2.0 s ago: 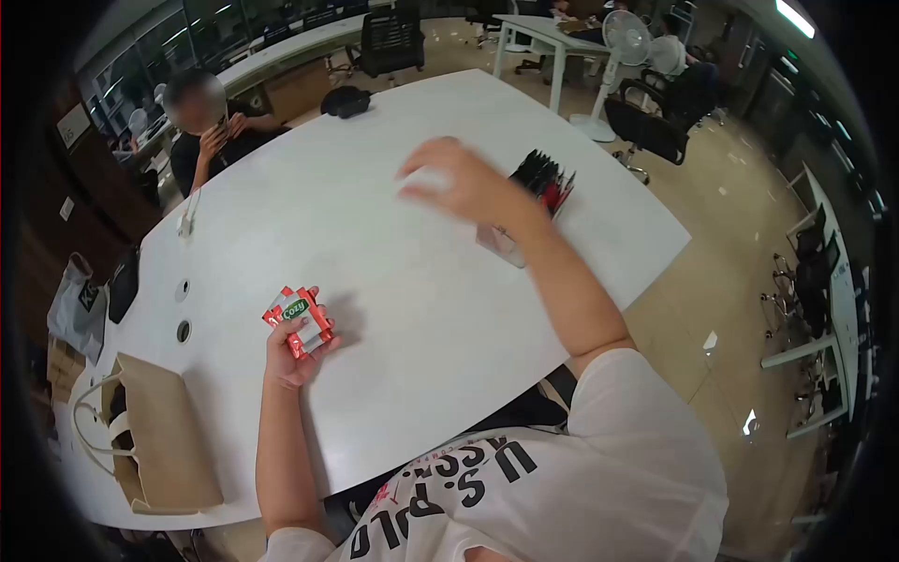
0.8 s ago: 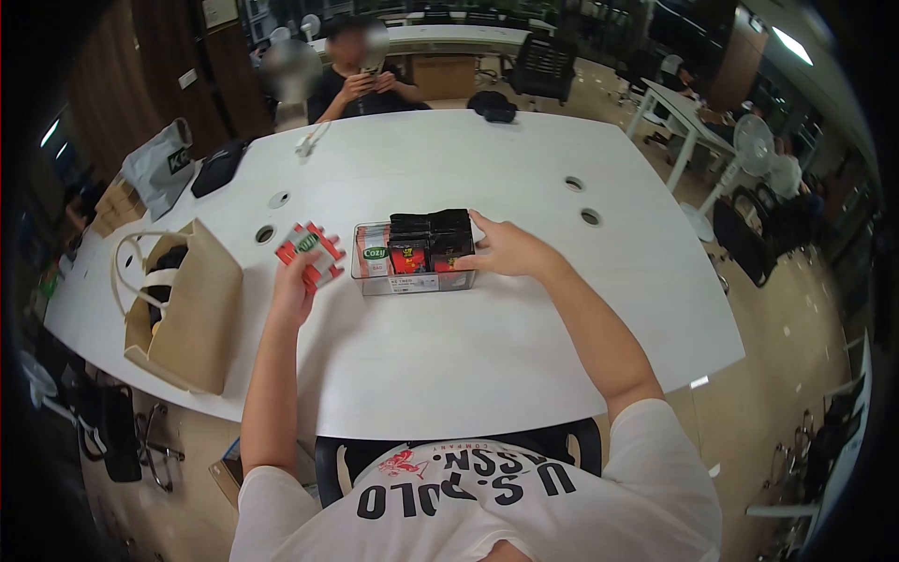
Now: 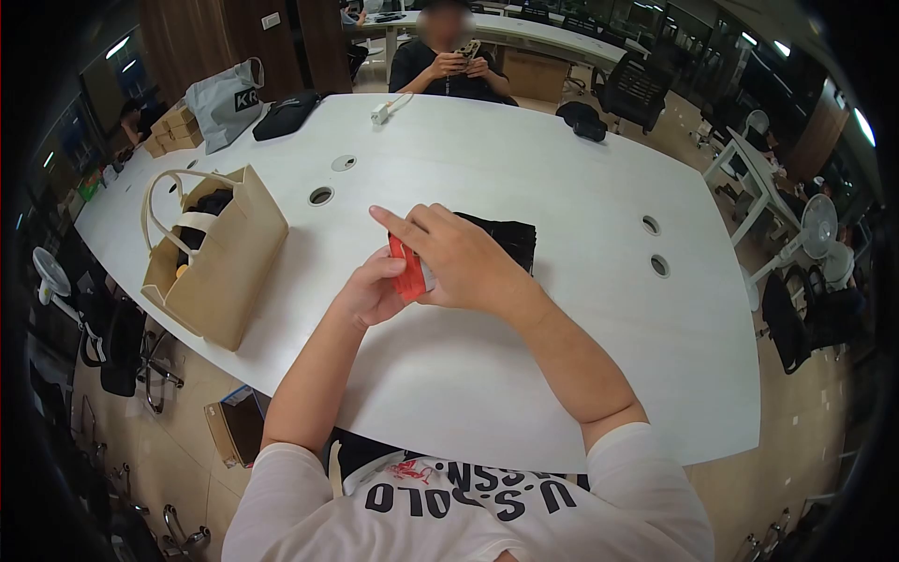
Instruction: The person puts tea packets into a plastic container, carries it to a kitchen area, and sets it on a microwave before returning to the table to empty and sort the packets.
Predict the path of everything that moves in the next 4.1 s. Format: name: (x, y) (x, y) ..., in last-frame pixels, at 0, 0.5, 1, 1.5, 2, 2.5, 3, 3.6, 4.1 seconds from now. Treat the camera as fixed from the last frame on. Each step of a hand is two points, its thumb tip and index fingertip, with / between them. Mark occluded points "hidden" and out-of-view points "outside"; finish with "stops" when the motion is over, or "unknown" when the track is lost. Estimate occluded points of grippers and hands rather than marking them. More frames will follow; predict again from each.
stack of red Cozy tea packets: (410, 273) (407, 262) (419, 248) (474, 198) (439, 244) (409, 280) (407, 283) (412, 285) (420, 288)
clear plastic container of packets: (492, 256) (492, 256) (492, 256) (465, 269) (462, 285) stops
left hand: (403, 258)/(433, 240) (396, 236)/(432, 235) (373, 220)/(418, 214) (405, 267)/(430, 199) (413, 289)/(419, 262) (406, 271)/(414, 254) (390, 255)/(393, 244) (392, 287)/(403, 241) (401, 293)/(410, 246)
right hand: (418, 285)/(376, 212) (408, 291)/(381, 196) (413, 281)/(399, 181) (453, 229)/(477, 128) (435, 274)/(424, 183) (405, 306)/(393, 233) (406, 307)/(396, 242) (418, 308)/(401, 246) (419, 311)/(400, 243)

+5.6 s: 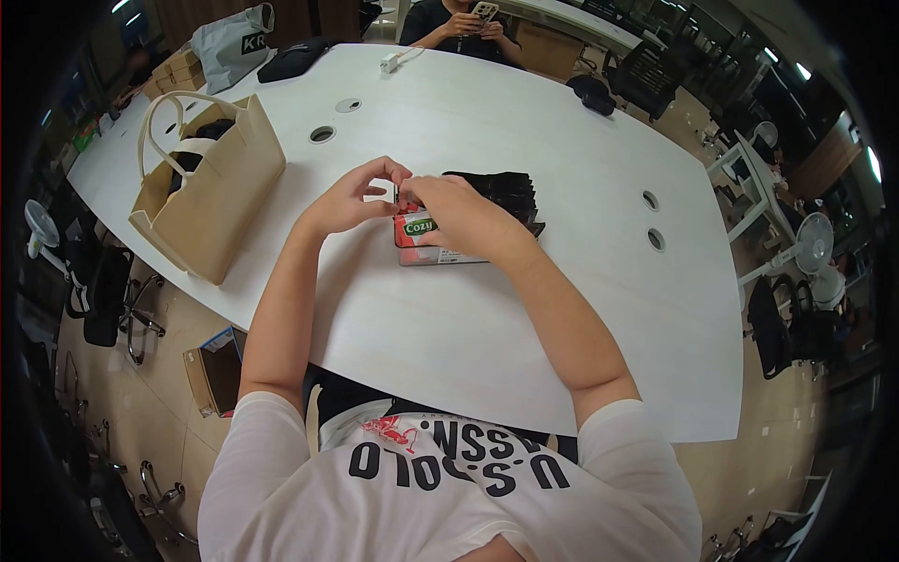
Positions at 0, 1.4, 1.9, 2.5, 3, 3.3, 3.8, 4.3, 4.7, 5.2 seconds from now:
left hand: (386, 213)/(404, 183) (406, 239)/(407, 213) (416, 246)/(410, 216) (414, 248)/(412, 215) (411, 237)/(413, 182) (413, 250)/(419, 187) (409, 249)/(416, 198) (407, 236)/(418, 195) (408, 241)/(416, 197) (410, 256)/(414, 186)
right hand: (422, 242)/(406, 198) (449, 231)/(429, 190) (450, 234)/(435, 208) (444, 241)/(439, 213) (440, 244)/(436, 215) (430, 244)/(423, 208) (441, 235)/(436, 199) (493, 186)/(499, 167) (475, 236)/(472, 185) (469, 234)/(443, 200)

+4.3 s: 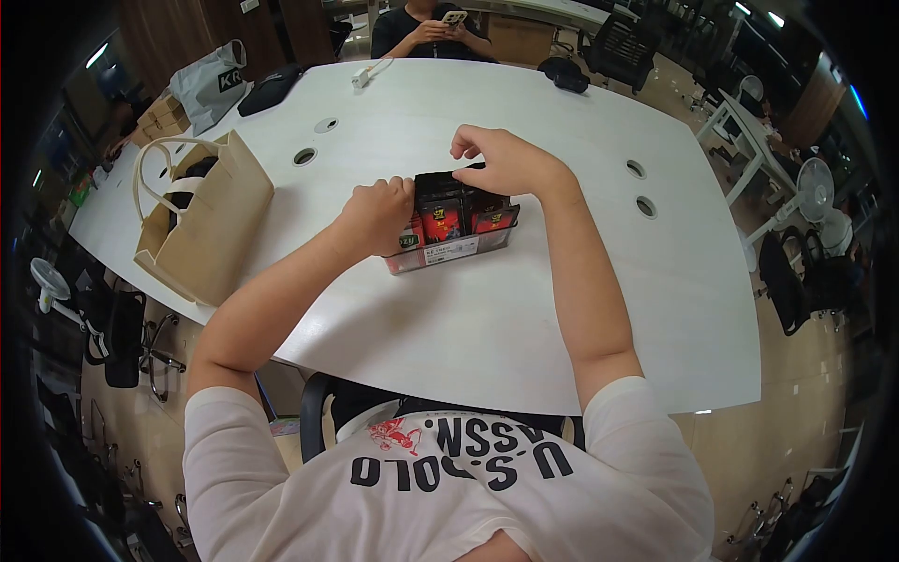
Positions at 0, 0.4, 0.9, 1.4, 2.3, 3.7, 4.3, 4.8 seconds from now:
left hand: (388, 239)/(393, 198) (391, 243)/(392, 201) (394, 256)/(389, 191) (393, 263)/(389, 185) (395, 245)/(393, 204) (415, 261)/(401, 194) (416, 279)/(401, 206) (459, 275)/(447, 203)
right hand: (459, 177)/(463, 158) (451, 228)/(441, 180) (446, 227)/(415, 199) (438, 237)/(422, 211) (431, 236)/(422, 217) (436, 252)/(410, 190) (442, 228)/(428, 151) (480, 175)/(490, 135)

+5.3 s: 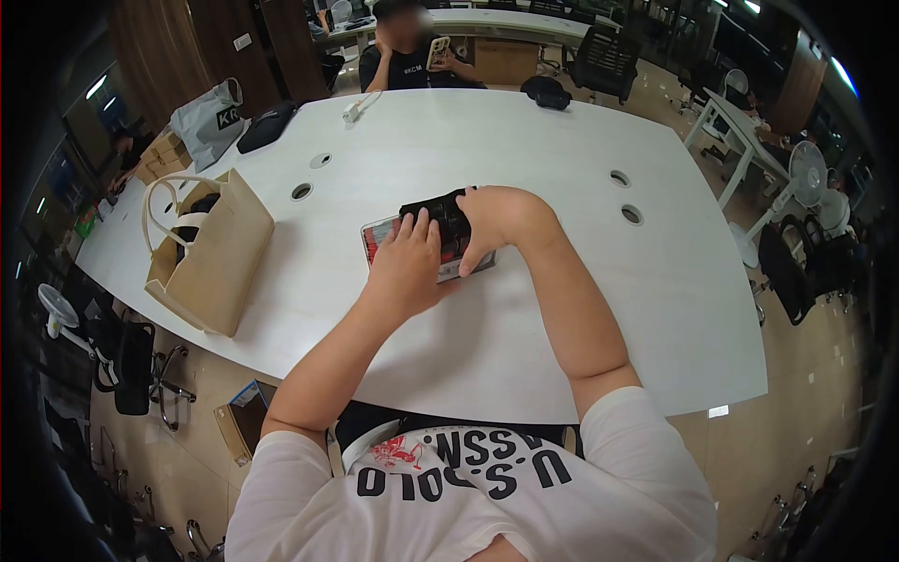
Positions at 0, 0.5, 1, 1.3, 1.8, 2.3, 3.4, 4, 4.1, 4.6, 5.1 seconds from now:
left hand: (449, 280)/(430, 218) (456, 264)/(437, 206) (456, 262)/(439, 214) (454, 264)/(440, 207) (457, 254)/(421, 190) (428, 253)/(422, 224) (431, 244)/(425, 230) (440, 252)/(433, 210) (445, 253)/(434, 193) (453, 261)/(449, 205) (581, 507)/(592, 496)
right hand: (472, 276)/(474, 219) (480, 266)/(485, 227) (486, 263)/(486, 228) (487, 251)/(481, 224) (480, 233)/(474, 212) (490, 230)/(485, 217) (475, 233)/(468, 206) (481, 239)/(472, 211) (474, 230)/(460, 183) (484, 263)/(479, 230) (475, 269)/(472, 226)

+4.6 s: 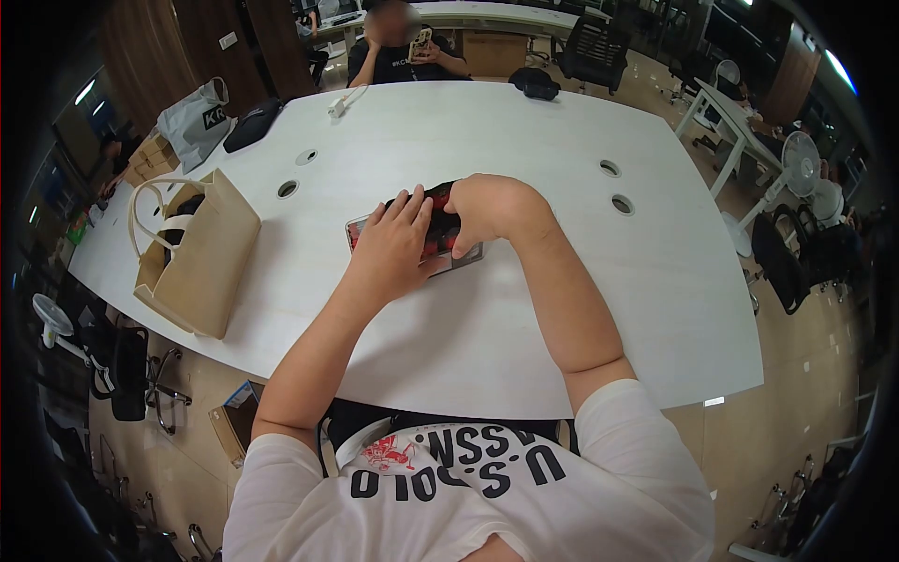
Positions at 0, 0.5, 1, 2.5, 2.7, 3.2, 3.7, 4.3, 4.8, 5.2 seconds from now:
clear plastic container of packets: (421, 237) (413, 242) (412, 243) (461, 199) (458, 217) (604, 475) outside hidden hidden hidden
left hand: (438, 256)/(432, 199) (565, 515)/(576, 504) (581, 488)/(581, 467) (414, 235)/(413, 187) (399, 234)/(413, 194) (550, 447)/(607, 398) (732, 514)/(714, 521) unknown
right hand: (468, 257)/(464, 224) (461, 264)/(457, 219) (453, 263)/(447, 196) (490, 228)/(517, 176) (487, 249)/(521, 196) (593, 538)/(673, 477) outside unknown

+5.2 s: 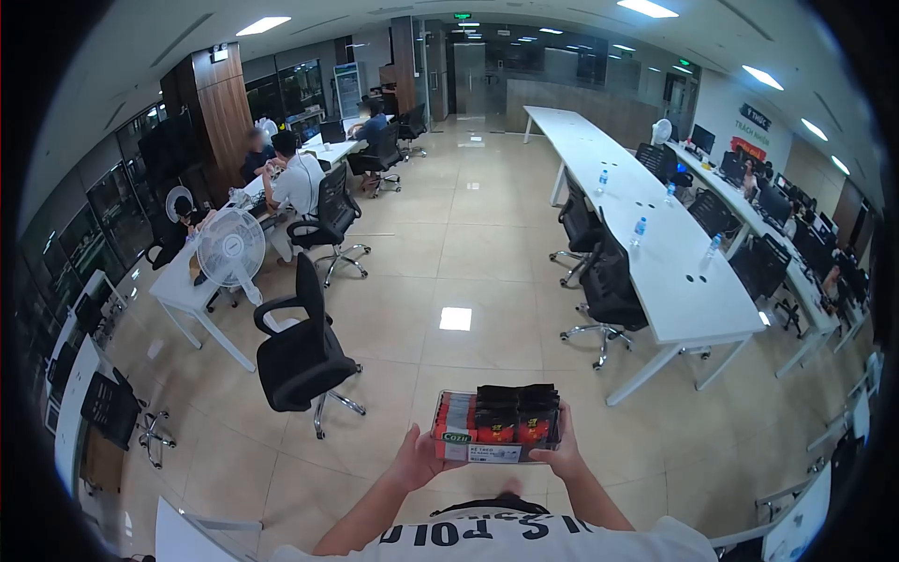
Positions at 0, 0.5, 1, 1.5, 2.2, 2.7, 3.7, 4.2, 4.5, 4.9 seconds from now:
clear plastic container of packets: (497, 424) (468, 243) (444, 174) (446, 137) (430, 115) (439, 104) (446, 89) (446, 90) (437, 92) (427, 85)
left hand: (415, 415)/(459, 419) (428, 250)/(446, 255) (420, 175)/(431, 180) (430, 137)/(437, 140) (419, 114)/(423, 116) (430, 103)/(434, 105) (440, 89)/(442, 91) (441, 89)/(443, 91) (433, 91)/(434, 93) (423, 85)/(424, 87)
right hand: (528, 449)/(547, 392) (492, 250)/(494, 221) (456, 180)/(464, 166) (475, 128)/(478, 130) (434, 77)/(436, 79) (439, 75)/(439, 76) (470, 125)/(470, 127) (468, 104)/(468, 105) (457, 99)/(456, 100) (449, 104)/(449, 105)

